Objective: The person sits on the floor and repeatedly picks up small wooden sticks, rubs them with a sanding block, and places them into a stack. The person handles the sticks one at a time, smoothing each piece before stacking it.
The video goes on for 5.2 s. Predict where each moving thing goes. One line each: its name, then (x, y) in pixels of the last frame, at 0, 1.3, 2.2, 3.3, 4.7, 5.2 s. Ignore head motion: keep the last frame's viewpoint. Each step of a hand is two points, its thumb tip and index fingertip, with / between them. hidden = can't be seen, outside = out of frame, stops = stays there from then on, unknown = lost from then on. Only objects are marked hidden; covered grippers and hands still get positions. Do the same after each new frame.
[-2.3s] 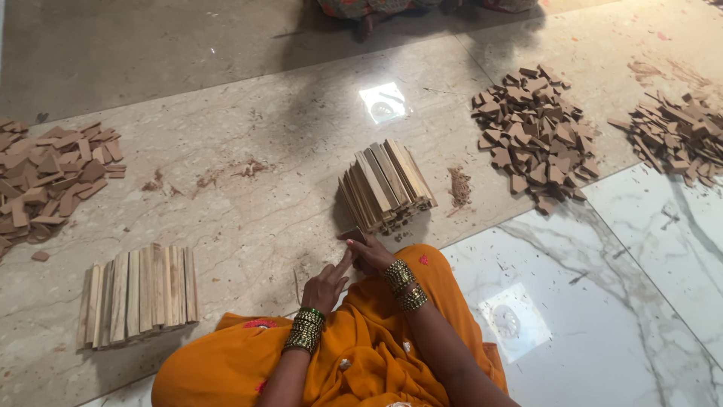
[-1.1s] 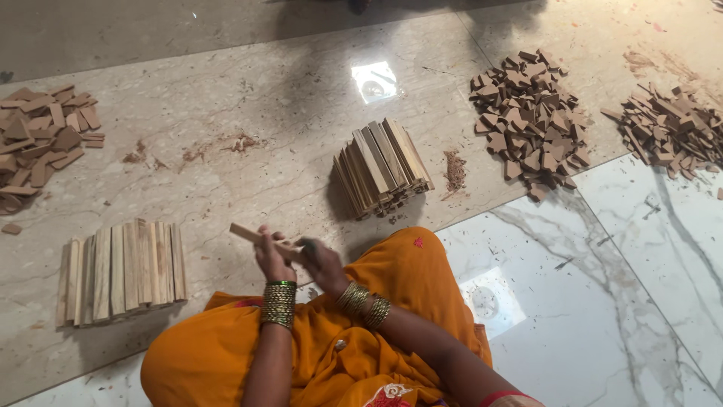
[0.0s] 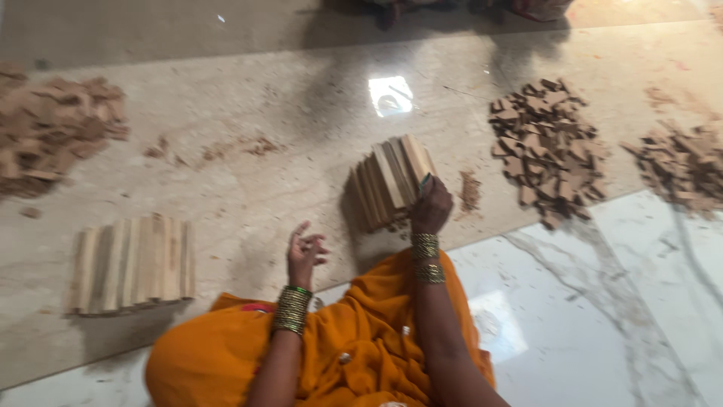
small sanding block: (426, 183) (333, 241) (333, 238) (330, 226) (336, 223) (316, 244)
flat wooden stick: hidden hidden (150, 238) (326, 246) (319, 264) (305, 242)
left hand: (319, 239)/(307, 222) (168, 231)/(136, 230) (165, 237)/(137, 243) (332, 252)/(323, 239) (319, 227)/(311, 224) (286, 216)/(297, 207)
right hand: (428, 187)/(434, 176) (345, 242)/(335, 234) (330, 245)/(330, 228) (324, 243)/(328, 213) (337, 233)/(334, 210) (322, 259)/(312, 237)

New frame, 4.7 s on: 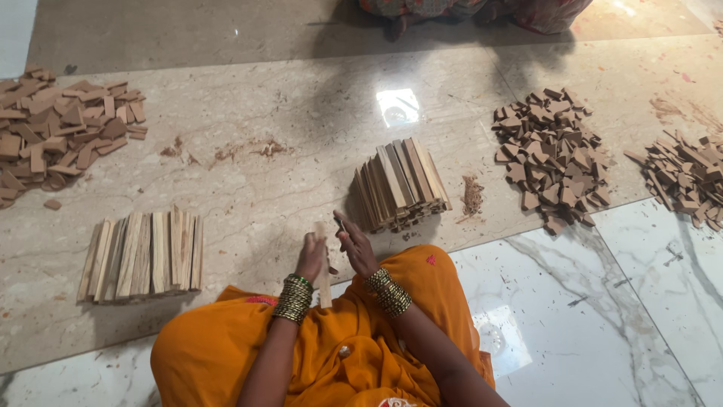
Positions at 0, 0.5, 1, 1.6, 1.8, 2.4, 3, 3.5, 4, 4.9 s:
small sanding block: (340, 224) (320, 243) (364, 206) (323, 268) (319, 263) (325, 256) (333, 242) (455, 206) (430, 192) (417, 191)
flat wooden stick: (323, 265) (310, 242) (328, 252) (303, 244) (294, 241) (294, 252) (288, 249) (432, 175) (417, 170) (420, 168)
left hand: (324, 229)/(316, 226) (292, 217)/(303, 209) (314, 225)/(321, 214) (298, 222)/(298, 228) (279, 225)/(290, 223) (255, 228)/(267, 226) (240, 227)/(252, 232) (269, 227)/(274, 219) (279, 232)/(281, 224) (169, 245)/(133, 243)
right hand: (341, 233)/(338, 211) (325, 257)/(316, 236) (362, 214)/(363, 194) (323, 268)/(319, 248) (309, 270)/(312, 245) (315, 271)/(310, 254) (328, 267)/(321, 250) (437, 201)/(458, 192) (423, 196)/(439, 182) (415, 196)/(428, 180)

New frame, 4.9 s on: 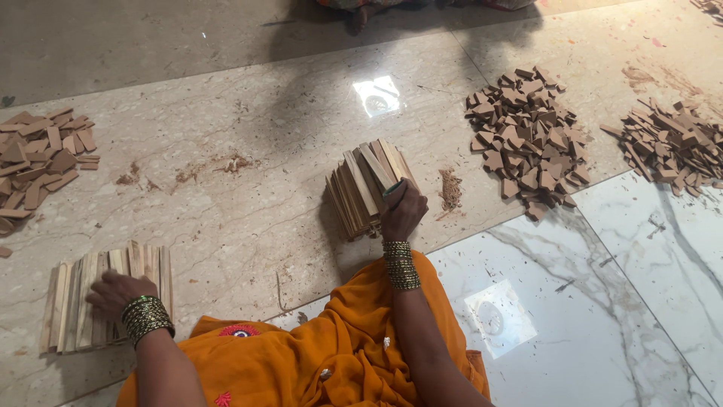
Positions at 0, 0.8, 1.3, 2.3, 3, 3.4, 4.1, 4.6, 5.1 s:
small sanding block: (394, 191) (382, 191) (371, 204) (310, 251) (312, 241) (320, 242) (301, 262) (307, 244) (307, 247)
flat wooden stick: hidden (121, 280) (121, 266) (305, 273) (308, 258) (316, 266) (278, 256) (299, 260) (312, 268)
left hand: (145, 273)/(105, 276) (137, 284)/(116, 282) (136, 272)/(113, 270) (306, 274)/(302, 270) (307, 265)/(311, 270) (322, 274)/(308, 264) (262, 243)/(266, 238) (301, 254)/(295, 240) (324, 277)/(311, 274)
right hand: (394, 195)/(404, 179) (383, 200)/(393, 178) (366, 199)/(378, 185) (301, 247)/(313, 236) (306, 228)/(305, 241) (312, 246)/(307, 244) (292, 280)/(289, 261) (300, 250)/(305, 225) (295, 255)/(297, 235)

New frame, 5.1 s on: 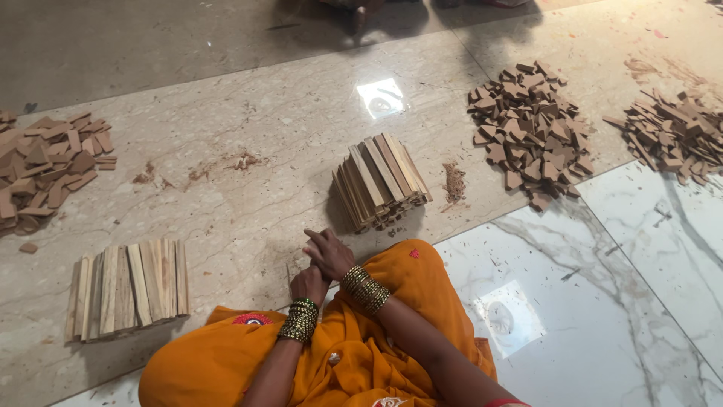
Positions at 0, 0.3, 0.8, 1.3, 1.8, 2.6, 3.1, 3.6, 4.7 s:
small sanding block: (315, 242) (326, 236) (331, 230) (300, 271) (343, 223) (369, 194) (392, 192) (372, 233) (319, 268)
flat wooden stick: (320, 265) (331, 261) (327, 255) (271, 261) (317, 209) (366, 169) (380, 164) (377, 170) (377, 170)
left hand: (332, 272)/(319, 270) (333, 271)/(325, 266) (330, 263)/(322, 257) (265, 252)/(256, 245) (294, 245)/(260, 240) (306, 249)/(277, 239) (311, 245)/(296, 227) (346, 147)/(335, 135) (212, 228)/(176, 213)
right hand: (303, 250)/(305, 230) (318, 233)/(318, 228) (331, 219)/(319, 221) (293, 284)/(292, 260) (338, 219)/(337, 213) (376, 197)/(380, 172) (394, 188)/(401, 172) (372, 239)/(371, 229) (322, 276)/(322, 265)

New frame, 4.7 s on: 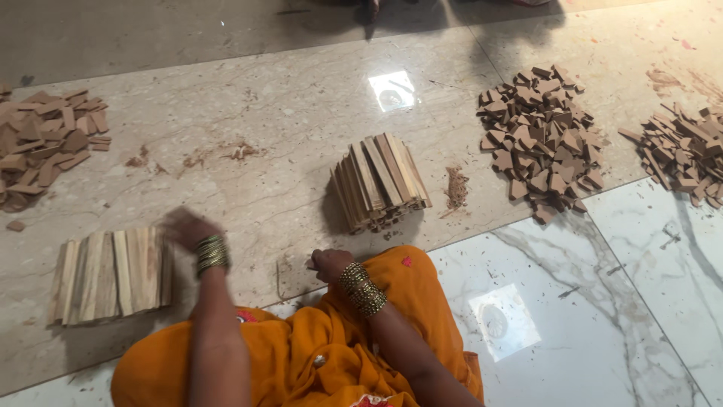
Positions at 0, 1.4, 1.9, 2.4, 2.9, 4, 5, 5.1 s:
small sanding block: (313, 263) (324, 247) (320, 232) (325, 231) (324, 238) (324, 233) (318, 222) (326, 217)
flat wooden stick: hidden (238, 237) (319, 256) (324, 251) (320, 256) (307, 251) (315, 245) (318, 253)
left hand: (207, 215)/(171, 197) (250, 228)/(241, 225) (324, 261)/(321, 243) (322, 261)/(319, 248) (325, 261)/(314, 248) (310, 244)/(305, 242) (313, 259)/(310, 249) (318, 263)/(317, 250)
right hand: (315, 271)/(316, 260) (315, 264)/(318, 243) (308, 234)/(308, 216) (318, 220)/(313, 215) (315, 234)/(314, 223) (320, 218)/(318, 223) (329, 228)/(307, 205) (339, 224)/(321, 194)

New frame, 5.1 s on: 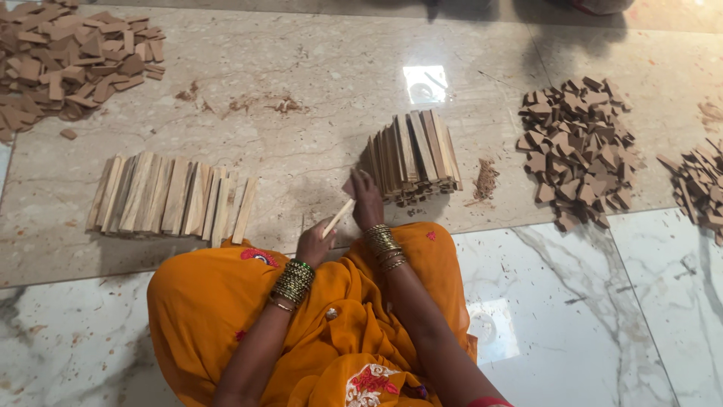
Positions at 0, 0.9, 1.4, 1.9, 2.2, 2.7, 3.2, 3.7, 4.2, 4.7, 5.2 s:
small sanding block: (351, 185) (347, 187) (353, 186) (357, 186) (351, 180) (367, 180) (335, 215) (376, 191) (423, 179) (413, 171) (406, 172)
flat wooden stick: (337, 219) (336, 219) (343, 216) (330, 211) (341, 208) (340, 208) (322, 218) (341, 177) (401, 153) (409, 143) (408, 143)
left hand: (335, 229)/(336, 216) (340, 213)/(341, 205) (341, 219)/(343, 210) (331, 217)/(328, 208) (339, 220)/(335, 202) (334, 220)/(333, 204) (326, 223)/(321, 222) (301, 191)/(288, 166) (293, 197)/(284, 178) (297, 201)/(290, 183) (284, 205)/(270, 194)
right hand: (362, 195)/(351, 162) (338, 187)/(340, 167) (349, 180)/(345, 168) (344, 190)/(353, 166) (345, 187)/(349, 167) (352, 178)/(370, 161) (344, 214)/(332, 199) (371, 187)/(373, 176) (413, 173)/(432, 165) (410, 175)/(427, 161) (406, 180)/(423, 161)

